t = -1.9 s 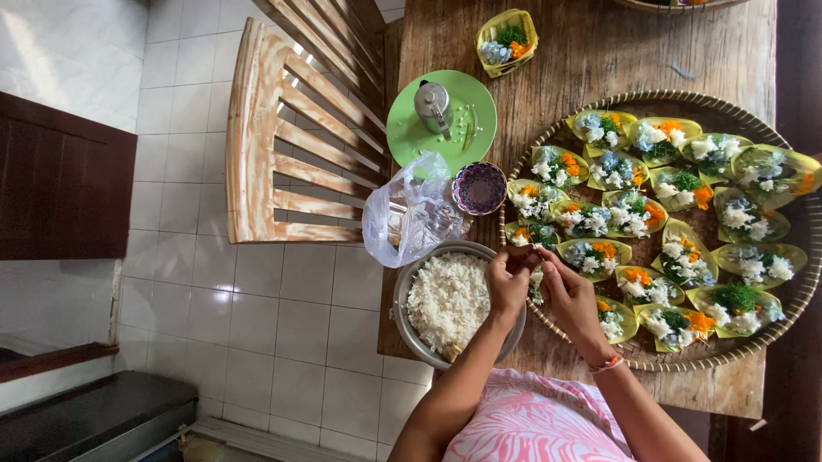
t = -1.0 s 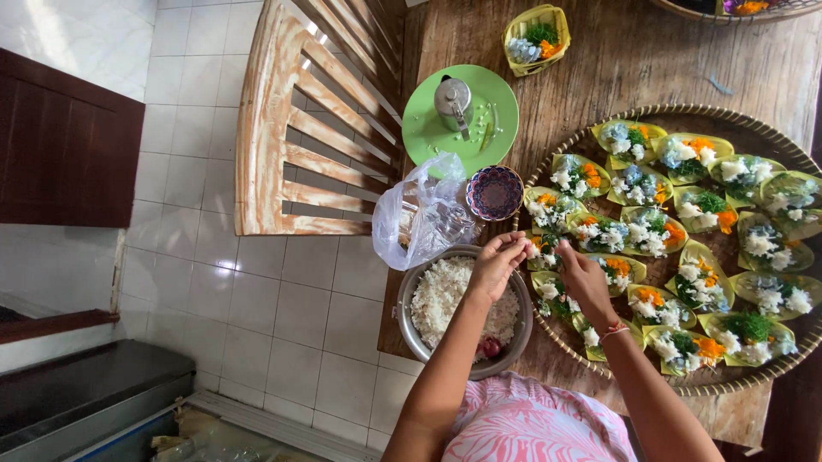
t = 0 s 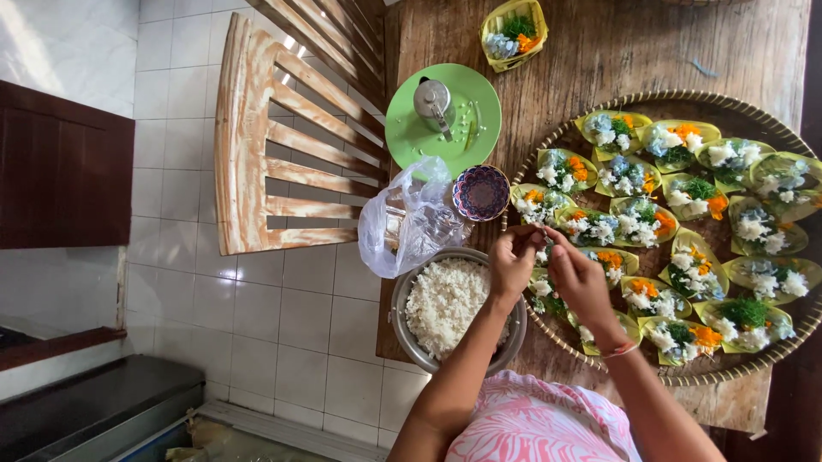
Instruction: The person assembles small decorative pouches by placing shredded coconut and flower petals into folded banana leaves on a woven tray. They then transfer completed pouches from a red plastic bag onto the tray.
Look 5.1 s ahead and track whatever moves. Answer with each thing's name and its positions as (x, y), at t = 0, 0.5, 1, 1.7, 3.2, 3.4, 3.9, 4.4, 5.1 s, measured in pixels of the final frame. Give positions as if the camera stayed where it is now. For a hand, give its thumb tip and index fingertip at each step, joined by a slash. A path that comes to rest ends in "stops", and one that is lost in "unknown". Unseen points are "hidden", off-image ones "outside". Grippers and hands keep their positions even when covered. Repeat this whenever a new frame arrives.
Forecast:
small kitchen knife: (545, 236) (559, 199) (527, 209) (600, 226) (597, 252) (610, 273) (621, 259) (611, 324) (628, 335)
small cut shallot piece: (539, 234) (524, 223) (528, 225) (577, 233) (585, 255) (586, 269) (578, 288) (596, 299) (606, 331)
left hand: (537, 239)/(538, 227) (517, 218)/(520, 211) (529, 224)/(528, 212) (575, 227)/(580, 223) (585, 249)/(585, 244) (586, 262)/(582, 256) (579, 287)/(576, 276) (592, 307)/(594, 298) (606, 331)/(608, 322)
right hand: (555, 252)/(545, 232) (549, 215)/(549, 213) (552, 237)/(541, 214) (617, 235)/(595, 227) (616, 278)/(601, 254) (615, 286)/(610, 263) (602, 275)/(616, 276) (624, 351)/(612, 318) (644, 358)/(623, 357)

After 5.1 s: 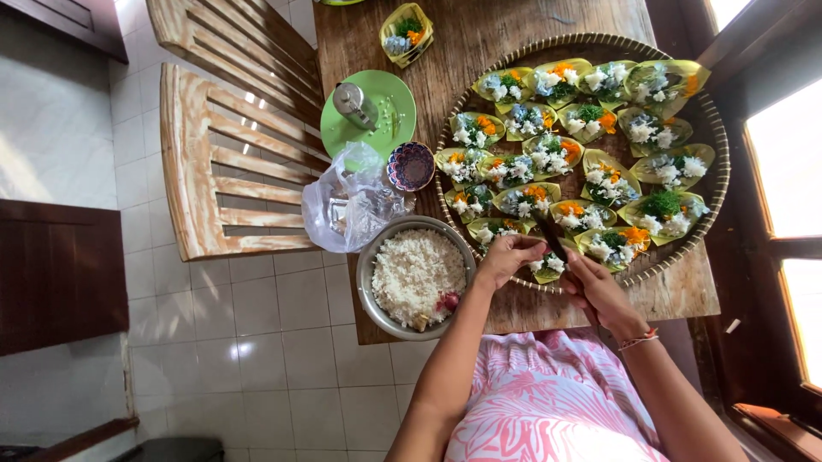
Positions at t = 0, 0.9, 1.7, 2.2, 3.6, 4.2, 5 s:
small kitchen knife: (555, 241) (560, 231) (591, 211) (599, 213) (632, 225) (625, 232) (621, 182)
small cut shallot piece: (542, 249) (538, 237) (572, 219) (566, 219) (597, 236) (603, 228) (598, 189)
left hand: (541, 248)/(543, 242) (536, 239)/(536, 228) (566, 219)/(570, 211) (561, 218)/(563, 210) (588, 231)/(595, 227) (597, 227)/(599, 217) (593, 190)/(592, 184)
right hand: (571, 255)/(558, 264) (580, 244)/(561, 247) (607, 215)/(592, 228) (587, 222)/(594, 230) (650, 237)/(629, 239) (640, 231)/(620, 220) (634, 188)/(617, 194)

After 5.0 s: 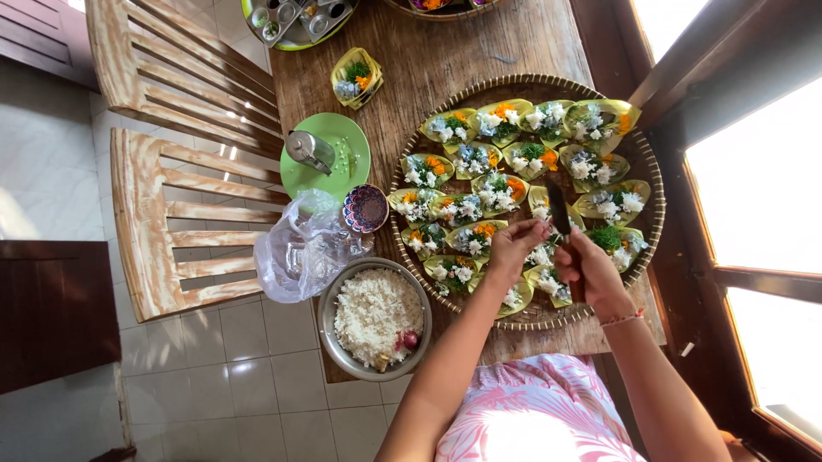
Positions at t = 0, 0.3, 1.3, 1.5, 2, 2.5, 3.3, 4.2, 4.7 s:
small kitchen knife: (563, 223) (574, 218) (569, 226) (574, 227) (620, 247) (598, 228) (490, 189) (608, 185) (566, 184)
small cut shallot piece: (546, 227) (533, 222) (560, 225) (564, 227) (579, 250) (553, 232) (486, 198) (568, 195) (545, 188)
left hand: (540, 228)/(541, 221) (527, 219)/(529, 214) (559, 229)/(559, 215) (562, 232)/(562, 217) (573, 244)/(579, 241) (545, 228)/(548, 226) (485, 201)/(482, 190) (568, 190)/(568, 187) (547, 191)/(545, 183)
right hand: (575, 230)/(559, 235) (562, 217)/(568, 239) (576, 234)/(567, 216) (581, 240)/(574, 220) (625, 255)/(621, 241) (598, 236)/(610, 222) (502, 192)/(490, 184) (615, 197)/(605, 193) (579, 196)/(568, 182)

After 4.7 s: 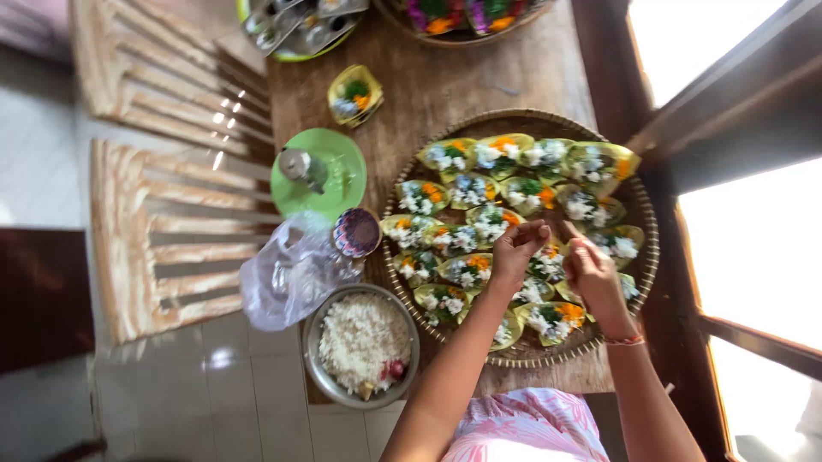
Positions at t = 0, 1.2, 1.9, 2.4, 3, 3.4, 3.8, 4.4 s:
small kitchen knife: (565, 231) (434, 194) (406, 183) (444, 163) (467, 155) (434, 172) (450, 183) (489, 184)
small cut shallot piece: (543, 230) (401, 205) (423, 193) (436, 178) (435, 174) (445, 183) (453, 193) (451, 193)
left hand: (545, 233)/(543, 224) (395, 203)/(396, 196) (422, 195)/(419, 186) (432, 178)/(431, 170) (433, 176)/(429, 166) (444, 189)/(440, 180) (452, 197)/(448, 188) (446, 194)/(445, 186)
right hand: (578, 245)/(567, 228) (422, 196)/(429, 212) (414, 195)/(409, 180) (450, 165)/(448, 181) (449, 156)/(466, 153) (443, 188)/(437, 172) (459, 193)/(451, 188) (476, 188)/(482, 190)

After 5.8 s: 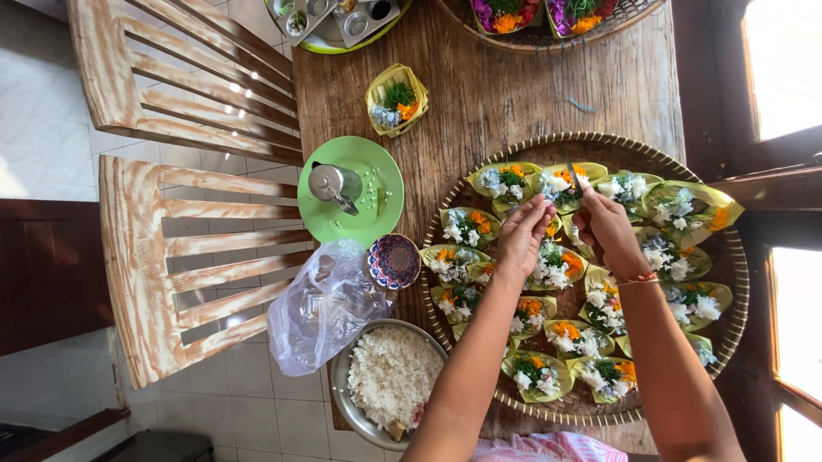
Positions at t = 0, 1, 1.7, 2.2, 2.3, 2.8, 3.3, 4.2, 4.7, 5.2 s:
small kitchen knife: (578, 190) (617, 203) (606, 223) (584, 228) (585, 231) (609, 239) (626, 237) (692, 255) (703, 244) (688, 253)
small cut shallot piece: (547, 201) (599, 210) (591, 219) (579, 237) (579, 239) (572, 239) (613, 242) (652, 252) (652, 253) (663, 249)
left hand: (541, 207)/(540, 197) (597, 216)/(595, 205) (584, 227)/(583, 213) (577, 241)/(574, 230) (579, 242)/(576, 231) (567, 237)/(565, 231) (611, 250)/(609, 237) (642, 251)/(645, 243) (645, 251)/(643, 245) (657, 254)/(658, 240)
right hand: (588, 189)/(578, 207) (631, 218)/(616, 203) (616, 242)/(606, 221) (597, 251)/(593, 232) (598, 250)/(590, 234) (620, 243)/(602, 261) (638, 268)/(634, 243) (707, 267)/(680, 263) (683, 264)/(695, 268) (699, 273)/(687, 248)

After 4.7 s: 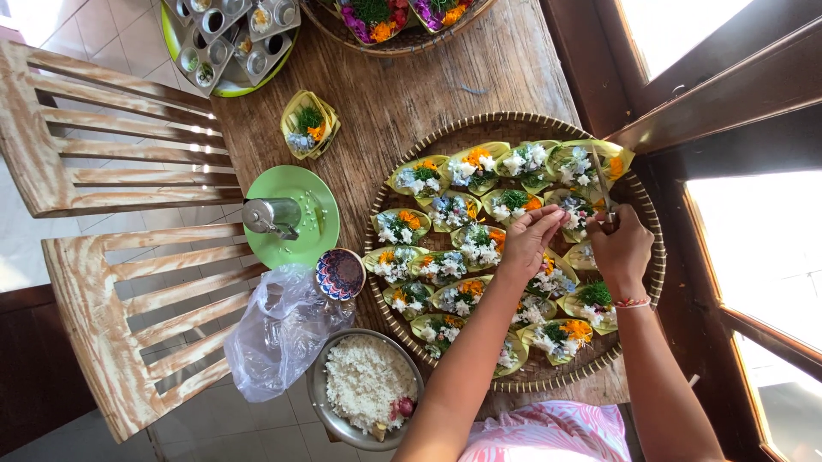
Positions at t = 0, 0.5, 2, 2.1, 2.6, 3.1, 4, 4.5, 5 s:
small kitchen knife: (605, 196) (578, 209) (588, 167) (569, 197) (386, 383) (367, 398) (339, 442) (404, 410) (412, 366)
small cut shallot piece: (563, 214) (571, 209) (547, 198) (525, 222) (380, 403) hidden hidden hidden hidden
small piece of ginger root: (378, 431) (378, 431) (378, 431) (378, 431) hidden hidden (337, 433) (404, 385) (407, 358)
left hand: (555, 214)/(555, 208) (566, 214)/(566, 201) (537, 197)/(539, 188) (516, 224)/(521, 216) (384, 405)/(380, 399) (368, 422)/(365, 422) (342, 439)/(339, 423) (409, 391)/(400, 380) (410, 363)/(406, 355)
right hand: (592, 218)/(604, 220) (587, 227)/(579, 204) (581, 191)/(587, 177) (557, 218)/(564, 205) (389, 409)/(395, 394) (373, 422)/(380, 408) (348, 461)/(344, 429) (411, 427)/(404, 392) (419, 375)/(414, 353)

